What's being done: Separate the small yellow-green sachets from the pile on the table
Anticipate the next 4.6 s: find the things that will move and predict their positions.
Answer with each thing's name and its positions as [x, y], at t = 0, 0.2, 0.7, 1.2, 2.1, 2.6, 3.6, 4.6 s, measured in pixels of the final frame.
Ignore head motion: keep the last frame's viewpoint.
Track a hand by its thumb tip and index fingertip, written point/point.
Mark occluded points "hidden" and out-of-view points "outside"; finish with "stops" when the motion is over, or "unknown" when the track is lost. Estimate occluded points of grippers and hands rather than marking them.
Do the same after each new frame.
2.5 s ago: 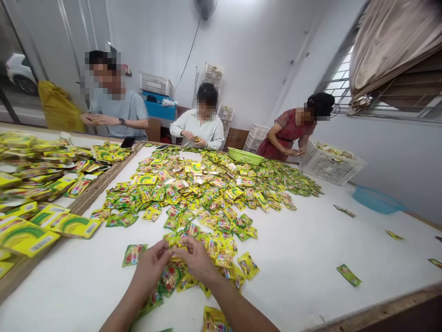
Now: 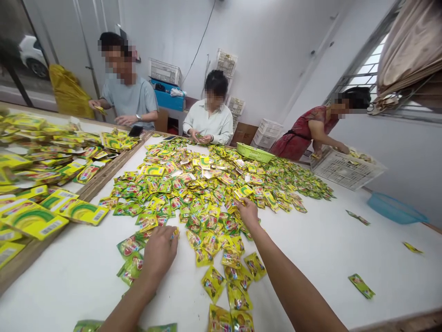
left hand: [175, 233]/[177, 229] [185, 231]/[185, 231] [142, 225]/[135, 218] [138, 241]/[138, 233] [160, 228]/[162, 221] [162, 229]/[159, 232] [164, 227]/[156, 224] [182, 241]/[176, 240]
right hand: [234, 200]/[236, 201] [227, 209]/[229, 209] [216, 202]/[220, 202] [174, 215]/[177, 216] [167, 230]/[171, 228] [160, 230]/[163, 228] [207, 181]/[208, 183] [186, 227]/[190, 224]

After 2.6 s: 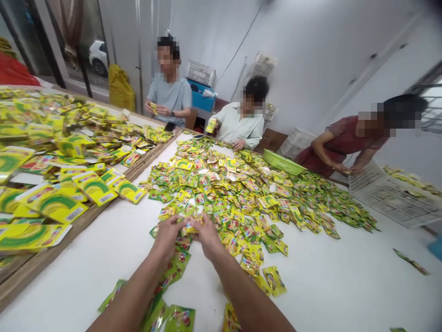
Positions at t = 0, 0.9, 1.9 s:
left hand: [193, 219]/[188, 221] [194, 217]/[184, 213] [211, 234]/[203, 232]
right hand: [190, 219]/[191, 218] [235, 183]/[234, 185] [215, 222]/[217, 220]

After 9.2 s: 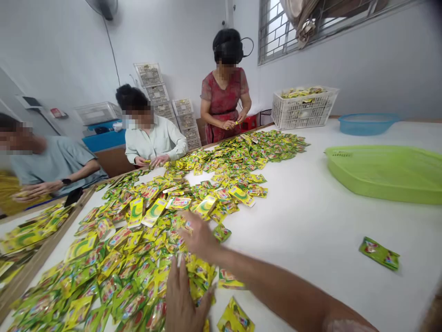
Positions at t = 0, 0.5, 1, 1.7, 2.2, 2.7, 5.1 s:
left hand: [204, 283]/[182, 258] [201, 284]/[197, 266] [110, 328]/[111, 309] outside outside outside outside
right hand: [190, 223]/[186, 210] [148, 229]/[165, 212] [187, 212]/[198, 209] [220, 272]/[224, 247] outside/[122, 318] outside outside/[162, 312]

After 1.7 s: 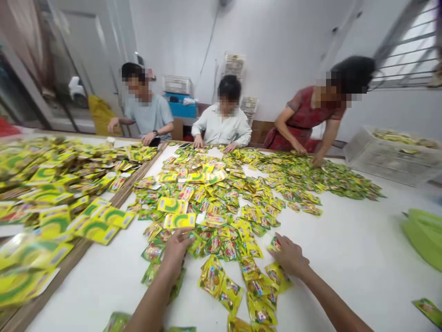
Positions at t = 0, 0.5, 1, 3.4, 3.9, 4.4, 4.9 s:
yellow snack box: [213, 220] [213, 220] [213, 220] [216, 240] [225, 265] [219, 270] [213, 272]
small green sachet: hidden hidden hidden hidden [239, 227] [236, 238] [231, 240]
left hand: [195, 237]/[192, 230] [204, 246]/[200, 240] [222, 254]/[217, 248] [218, 240]/[213, 248] [224, 251]/[216, 256] [223, 251]/[219, 256] [224, 255]/[221, 252]
right hand: [269, 243]/[273, 231] [213, 244]/[217, 226] [223, 264]/[225, 258] [229, 244]/[237, 238] [242, 233]/[248, 231] [234, 238]/[240, 237] [234, 238]/[242, 242]

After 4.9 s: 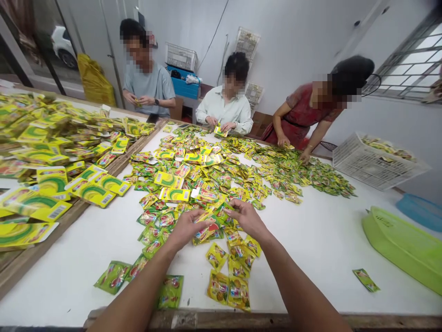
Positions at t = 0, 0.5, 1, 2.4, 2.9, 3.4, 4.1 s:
yellow snack box: [205, 229] [204, 231] [204, 230] [204, 231] [192, 245] hidden hidden
yellow snack box: [174, 195] [174, 195] [174, 195] [174, 195] [174, 195] [170, 194] [116, 229]
small green sachet: [221, 210] [220, 219] [216, 215] hidden hidden hidden hidden
left hand: [214, 221]/[211, 220] [213, 223]/[210, 218] [214, 225]/[213, 212] [214, 238]/[211, 224] [200, 243]/[197, 239] unknown
right hand: [224, 209]/[230, 213] [220, 215]/[224, 216] [216, 212]/[217, 204] [213, 220]/[219, 205] [204, 234]/[207, 215] [186, 200]/[178, 190] [144, 206]/[150, 196]

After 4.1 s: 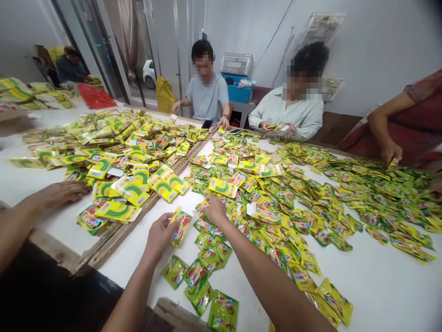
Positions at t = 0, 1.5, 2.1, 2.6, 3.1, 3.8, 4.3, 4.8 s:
yellow snack box: [180, 227] [170, 257] [173, 260] [174, 264] [180, 251] hidden hidden hidden
yellow snack box: [223, 187] [223, 187] [223, 187] [223, 187] [223, 187] [209, 194] [185, 227] [185, 229]
left hand: [183, 218]/[178, 217] [176, 242]/[179, 238] [181, 248]/[182, 234] [184, 250]/[186, 238] [192, 239]/[195, 230] [199, 214]/[195, 195] [188, 217]/[187, 220] [189, 217]/[191, 216]
right hand: [200, 208]/[205, 200] [191, 228]/[191, 229] [187, 233]/[193, 228] [189, 239]/[190, 247] [184, 236]/[186, 247] [216, 204]/[215, 200] [208, 206]/[214, 203] [198, 213]/[204, 213]

